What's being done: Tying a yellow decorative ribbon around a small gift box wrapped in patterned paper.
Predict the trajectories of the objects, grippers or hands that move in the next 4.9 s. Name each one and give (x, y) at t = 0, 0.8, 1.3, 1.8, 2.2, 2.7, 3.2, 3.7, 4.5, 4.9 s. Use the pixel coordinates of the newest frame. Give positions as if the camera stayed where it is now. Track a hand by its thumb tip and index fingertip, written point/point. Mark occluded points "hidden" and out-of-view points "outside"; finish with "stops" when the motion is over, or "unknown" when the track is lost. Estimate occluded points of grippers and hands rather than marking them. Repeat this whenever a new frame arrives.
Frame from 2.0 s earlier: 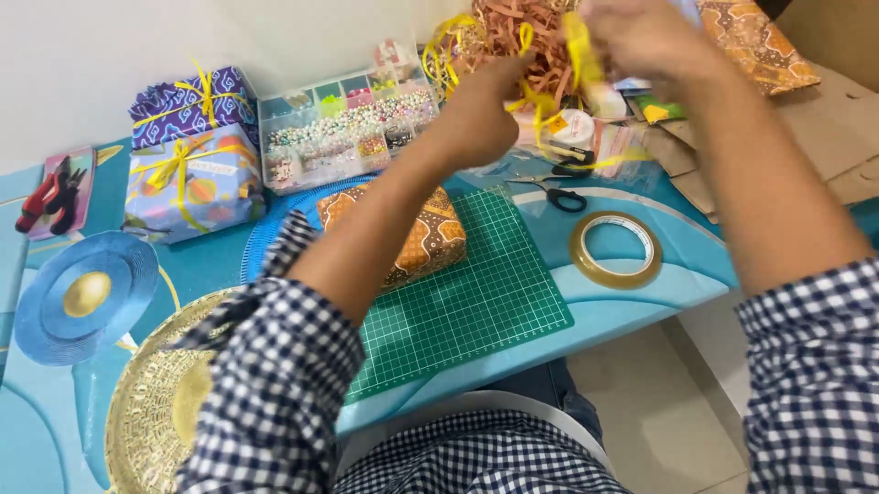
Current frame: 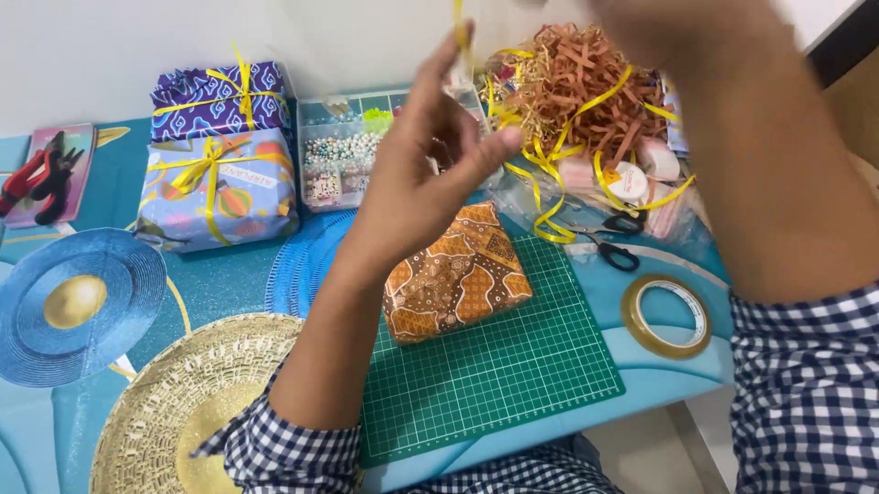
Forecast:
yellow ribbon length: (463, 33) hidden hidden outside (501, 355) (609, 309) (540, 321) (474, 343) (514, 344) (506, 336)

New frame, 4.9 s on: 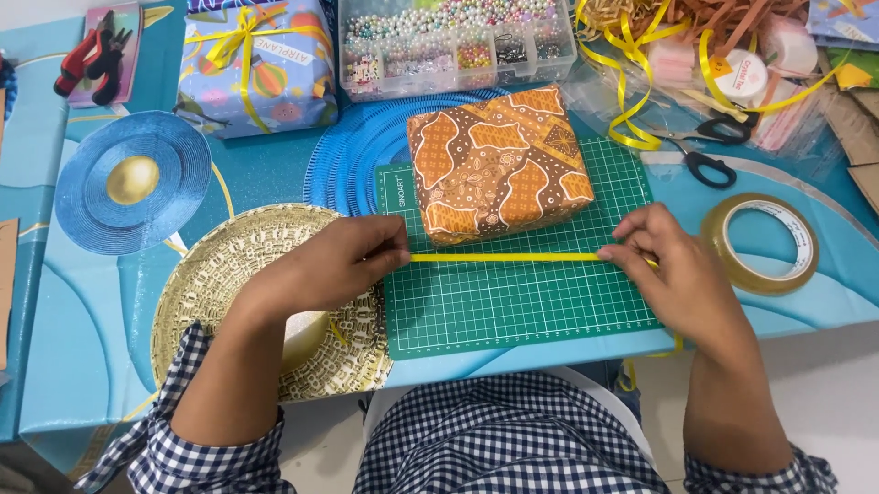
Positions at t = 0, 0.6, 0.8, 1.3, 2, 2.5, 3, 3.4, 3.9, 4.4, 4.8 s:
yellow ribbon length: (549, 257) (560, 234) (560, 229) (590, 213) (655, 245) (665, 248) (656, 248) (634, 233) (634, 225) (589, 172) (585, 176)
orange batik-patterned gift box: (499, 163) (499, 163) (499, 163) (499, 163) (491, 146) (505, 160) (498, 156) (496, 155) (481, 158) (461, 169) (468, 182)
left hand: (401, 253)/(388, 267) (423, 254)/(390, 262) (422, 254)/(391, 262) (421, 258)/(393, 268) (399, 224)/(406, 170) (385, 218)/(423, 177) (369, 217)/(401, 156) (464, 250)/(400, 82) (437, 229)/(371, 74) (421, 243)/(386, 101) (367, 227)/(356, 162)
right hand: (605, 247)/(620, 240) (604, 215)/(616, 214) (616, 214)/(616, 216) (606, 202)/(614, 208) (596, 184)/(574, 94) (604, 190)/(574, 146) (602, 186)/(577, 176) (590, 172)/(571, 159) (576, 159)/(574, 141) (604, 157)/(606, 137) (606, 155)/(612, 148)

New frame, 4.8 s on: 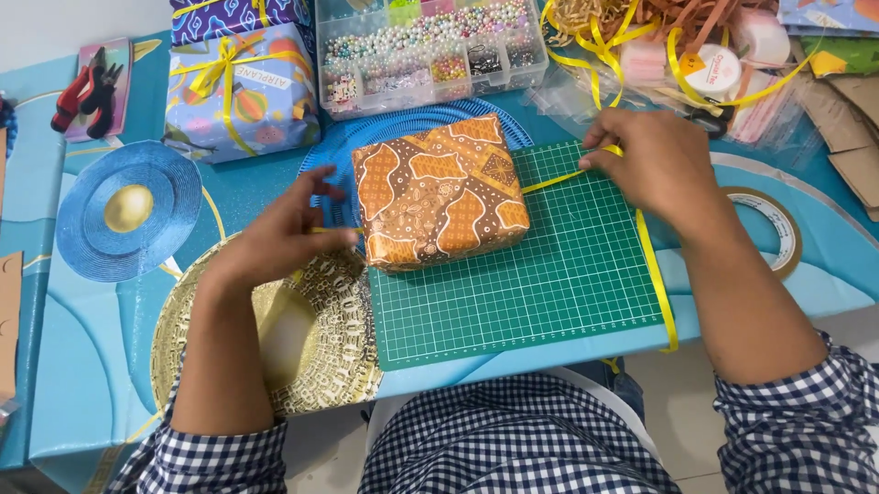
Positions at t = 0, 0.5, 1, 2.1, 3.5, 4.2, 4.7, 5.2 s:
yellow ribbon length: (566, 177) (568, 174) (566, 177) (565, 165) (484, 239) (473, 239) (486, 243) (490, 224)
left hand: (351, 239)/(339, 177) (340, 229)/(341, 237) (317, 220)/(314, 251) (343, 153)/(399, 195) (361, 163)/(362, 164) (434, 194)/(437, 188) (427, 173)/(430, 166) (434, 178)/(440, 173)
right hand: (585, 155)/(590, 148) (605, 162)/(599, 166) (596, 168)/(587, 169) (571, 159)/(555, 172) (485, 206)/(494, 206) (481, 206)/(480, 204) (486, 221)/(484, 218) (494, 196)/(496, 201)

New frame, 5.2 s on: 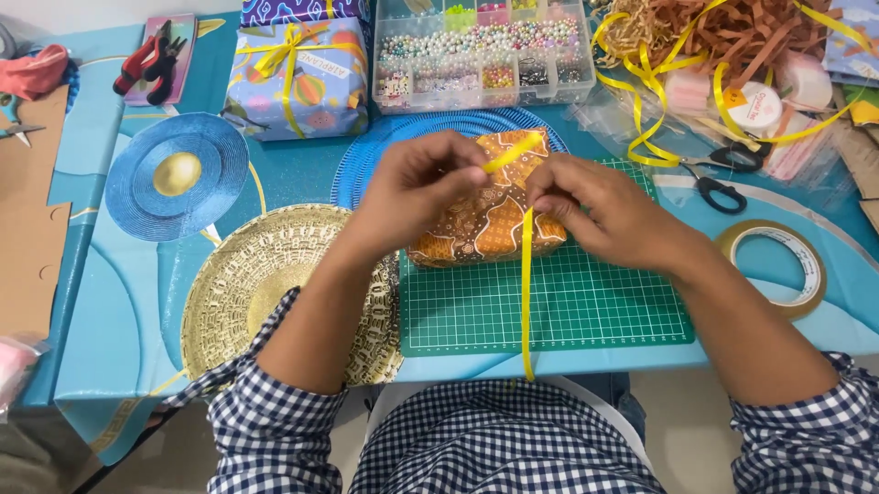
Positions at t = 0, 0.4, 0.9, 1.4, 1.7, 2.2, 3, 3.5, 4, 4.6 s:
yellow ribbon length: (529, 226) (523, 230) (490, 222) (488, 160) (493, 191) (505, 172) (482, 185) (482, 183) (511, 180) (489, 173)
left hand: (483, 176)/(489, 172) (519, 182)/(524, 174) (518, 191)/(505, 202) (524, 173)/(505, 169) (511, 185)/(517, 176) (523, 187)/(520, 189) (527, 190)/(530, 191) (520, 195)/(531, 188) (494, 186)/(501, 182) (494, 185)/(489, 175)
right hand: (534, 200)/(535, 206) (529, 210)/(524, 214) (493, 206)/(491, 199) (517, 143)/(520, 139) (490, 169)/(493, 163) (497, 153)/(498, 139) (548, 165)/(537, 167) (551, 174)/(549, 178) (542, 149)/(531, 153) (534, 149)/(533, 149)

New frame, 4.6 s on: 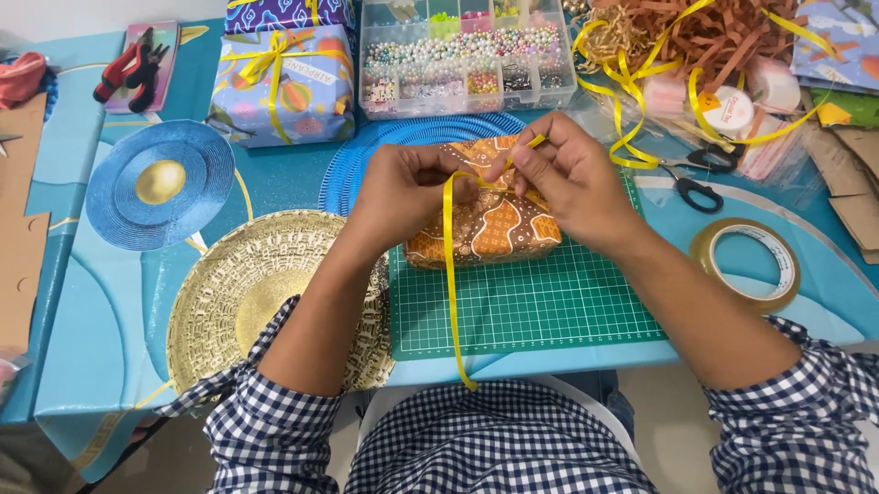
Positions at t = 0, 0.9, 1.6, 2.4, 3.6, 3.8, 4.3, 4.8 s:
yellow ribbon length: (474, 178) (481, 190) (481, 195) (520, 231) (489, 195) (489, 195) (477, 186) (485, 190)
left hand: (479, 190)/(474, 180) (474, 200)/(477, 181) (464, 194)/(474, 197) (531, 265)/(493, 223) (451, 177)/(472, 173) (453, 182)/(469, 187) (455, 137)/(449, 137) (493, 139)/(490, 133)
right hand: (517, 154)/(516, 154) (527, 143)/(524, 143) (525, 149)/(520, 147) (522, 152)/(521, 150) (529, 151)/(521, 152) (530, 149)/(522, 151) (512, 179)/(509, 181) (480, 243)/(469, 241)

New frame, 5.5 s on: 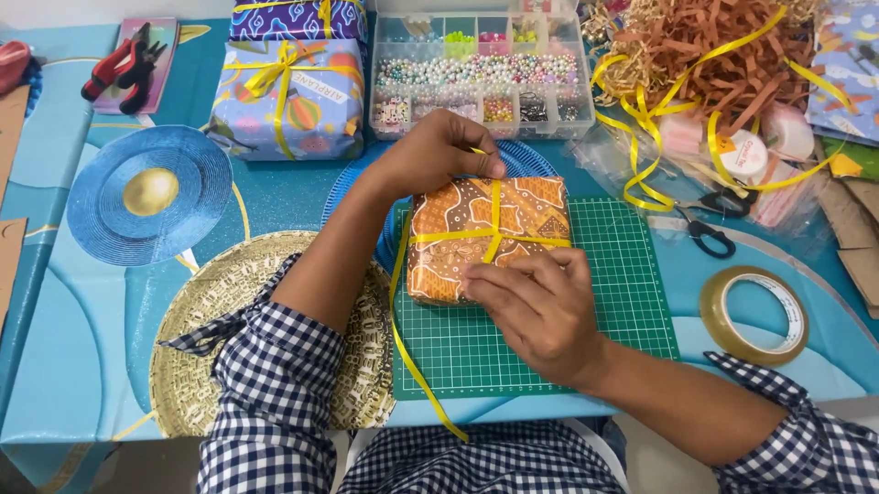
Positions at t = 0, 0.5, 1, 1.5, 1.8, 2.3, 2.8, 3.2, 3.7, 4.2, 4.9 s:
yellow ribbon length: (496, 233) (494, 243) (492, 244) (490, 243) (489, 243) (490, 237) (481, 229) (503, 208) (523, 194) (544, 178) (535, 180)
orange batik-patterned gift box: (489, 239) (486, 246) (488, 246) (485, 245) (486, 245) (487, 243) (480, 236) (495, 226) (512, 205) (523, 195) (520, 194)
left hand: (505, 176)/(498, 172) (486, 165)/(481, 163) (477, 186)/(476, 183) (473, 185)/(474, 172) (488, 190)/(487, 175) (473, 192)/(476, 186) (422, 199)/(434, 190) (413, 194)/(433, 212) (433, 231)/(459, 220) (453, 242)/(468, 229) (477, 262)/(485, 269)
right hand: (474, 288)/(461, 281) (482, 307)/(464, 304) (476, 313)/(461, 307) (480, 311)/(466, 304) (481, 309)/(467, 303) (483, 311)/(470, 308) (475, 306)/(466, 286) (508, 280)/(500, 261) (522, 258)/(511, 248) (533, 240)/(530, 229) (524, 238)/(525, 233)

